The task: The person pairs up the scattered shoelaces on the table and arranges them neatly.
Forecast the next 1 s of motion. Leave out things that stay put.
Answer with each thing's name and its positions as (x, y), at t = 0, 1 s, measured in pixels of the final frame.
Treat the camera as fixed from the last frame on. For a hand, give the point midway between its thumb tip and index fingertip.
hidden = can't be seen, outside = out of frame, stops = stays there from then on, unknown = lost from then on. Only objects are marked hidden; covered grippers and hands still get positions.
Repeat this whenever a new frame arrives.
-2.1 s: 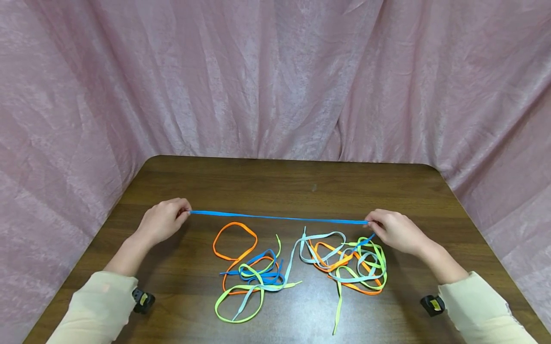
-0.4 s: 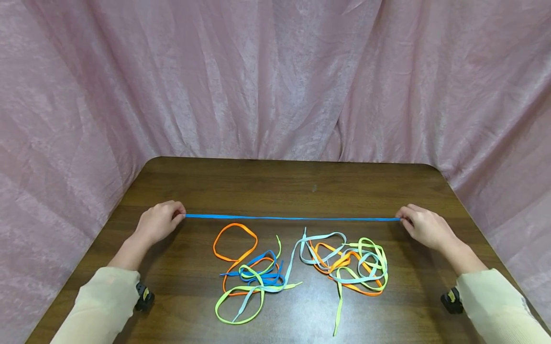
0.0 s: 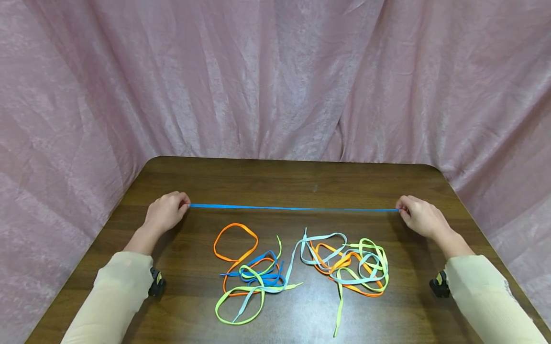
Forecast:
bright blue shoelace: (294, 208) (295, 193)
left hand: (186, 205) (191, 189)
right hand: (396, 210) (394, 194)

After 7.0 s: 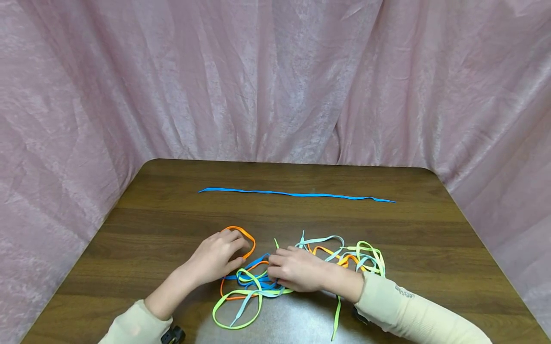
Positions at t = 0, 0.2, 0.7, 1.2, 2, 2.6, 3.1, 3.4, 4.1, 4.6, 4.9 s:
bright blue shoelace: (262, 278) (264, 278) (268, 277) (271, 274) (280, 270) (274, 257) (278, 246) (280, 242) (287, 237) (291, 233) (294, 230)
left hand: (244, 255) (246, 257) (252, 262) (248, 262) (229, 251) (215, 249) (213, 251) (213, 249) (212, 244) (206, 241) (203, 237)
right hand: (275, 278) (275, 274) (281, 267) (289, 257) (325, 238) (347, 234) (358, 232) (365, 231) (384, 226) (397, 223) (403, 223)

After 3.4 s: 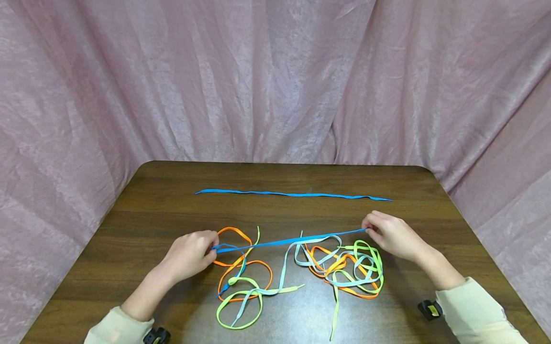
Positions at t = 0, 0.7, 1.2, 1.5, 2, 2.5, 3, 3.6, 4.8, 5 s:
bright blue shoelace: (277, 243) (284, 237) (288, 234) (291, 230) (294, 227) (295, 225) (296, 227) (295, 232) (294, 228) (292, 226)
left hand: (210, 250) (209, 246) (203, 243) (200, 238) (194, 229) (187, 226) (187, 228) (193, 231) (182, 227) (181, 224)
right hand: (362, 230) (380, 225) (393, 221) (399, 221) (404, 222) (405, 220) (405, 220) (406, 219) (397, 225) (395, 224)

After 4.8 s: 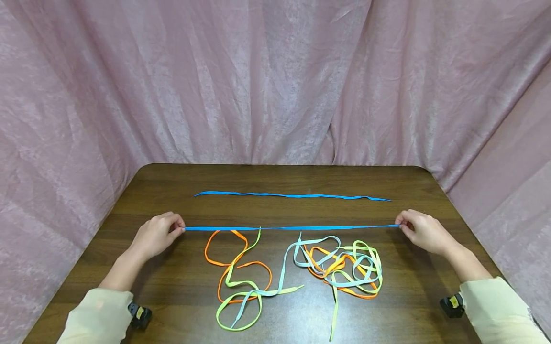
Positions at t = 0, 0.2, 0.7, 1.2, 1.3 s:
bright blue shoelace: (293, 228) (291, 227) (291, 218) (292, 204) (292, 202)
left hand: (181, 228) (181, 226) (182, 214) (185, 199) (186, 197)
right hand: (396, 225) (394, 224) (393, 219) (392, 206) (392, 203)

